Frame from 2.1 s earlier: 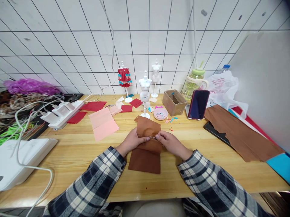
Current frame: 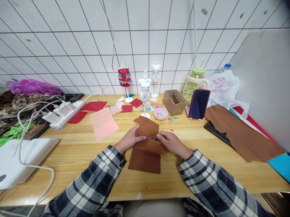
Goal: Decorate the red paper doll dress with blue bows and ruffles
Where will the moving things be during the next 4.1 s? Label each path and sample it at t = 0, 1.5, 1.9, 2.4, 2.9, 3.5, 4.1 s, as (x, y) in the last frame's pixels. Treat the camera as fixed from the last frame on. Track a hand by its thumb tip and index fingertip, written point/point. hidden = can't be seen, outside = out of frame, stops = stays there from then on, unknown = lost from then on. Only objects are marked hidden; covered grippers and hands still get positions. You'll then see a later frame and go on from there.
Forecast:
right hand: (157, 135)/(160, 142) (155, 137)/(156, 140) (154, 138)/(155, 141) stops

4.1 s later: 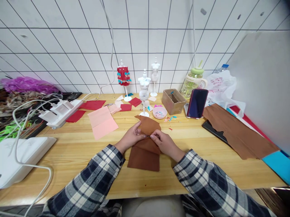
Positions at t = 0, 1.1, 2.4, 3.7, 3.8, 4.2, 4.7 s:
brown paper piece with a ragged edge: (149, 125) hidden (148, 126) (149, 126) (149, 126) (149, 124) (150, 134)
rectangular brown paper piece: (145, 155) hidden (148, 157) (147, 158) (147, 158) (148, 158) (143, 174)
small metal thread snips: (149, 136) (149, 135) (149, 136) (149, 136) (149, 136) (154, 133) (157, 134)
right hand: (151, 136)/(153, 139) (152, 135)/(153, 138) (151, 136)/(152, 137) (152, 136)/(154, 139) (152, 136)/(153, 138) (156, 132)/(156, 135) (158, 137)/(158, 135)

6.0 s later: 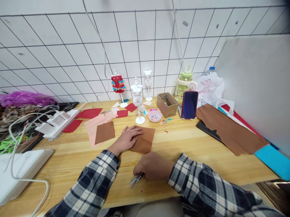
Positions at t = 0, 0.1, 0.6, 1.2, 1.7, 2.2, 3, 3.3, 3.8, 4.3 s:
brown paper piece with a ragged edge: (142, 140) (142, 141) (141, 138) (143, 140) (141, 146) (146, 146) (141, 137) (140, 134) (133, 131) (129, 128)
small metal thread snips: (137, 179) (137, 179) (166, 100) (154, 126) (157, 125) (157, 125) (157, 125) (157, 125) (156, 128) (151, 134)
left hand: (136, 138)/(143, 134) (133, 137)/(142, 134) (137, 141)/(144, 138) (142, 147)/(148, 138) (135, 145)/(132, 130) (142, 135)/(140, 141) (136, 133)/(145, 134) (139, 138)/(139, 128) (135, 135)/(137, 128) (132, 132)/(134, 127)
right hand: (141, 174)/(137, 176) (141, 172)/(138, 172) (171, 103)/(167, 98) (156, 130)/(155, 124) (150, 137)/(148, 133) (153, 133)/(153, 134) (152, 130)/(152, 119) (154, 129)/(152, 121) (158, 129)/(158, 128) (152, 131)/(150, 136)

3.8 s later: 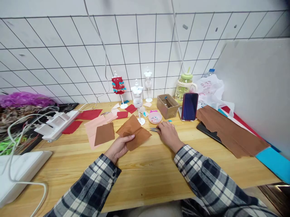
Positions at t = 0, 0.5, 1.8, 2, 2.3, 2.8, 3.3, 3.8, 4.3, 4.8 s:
small metal thread snips: (156, 130) (151, 136) (147, 137) stops
right hand: (158, 131)/(158, 129) (152, 133)/(150, 137) (149, 137)/(149, 141) stops

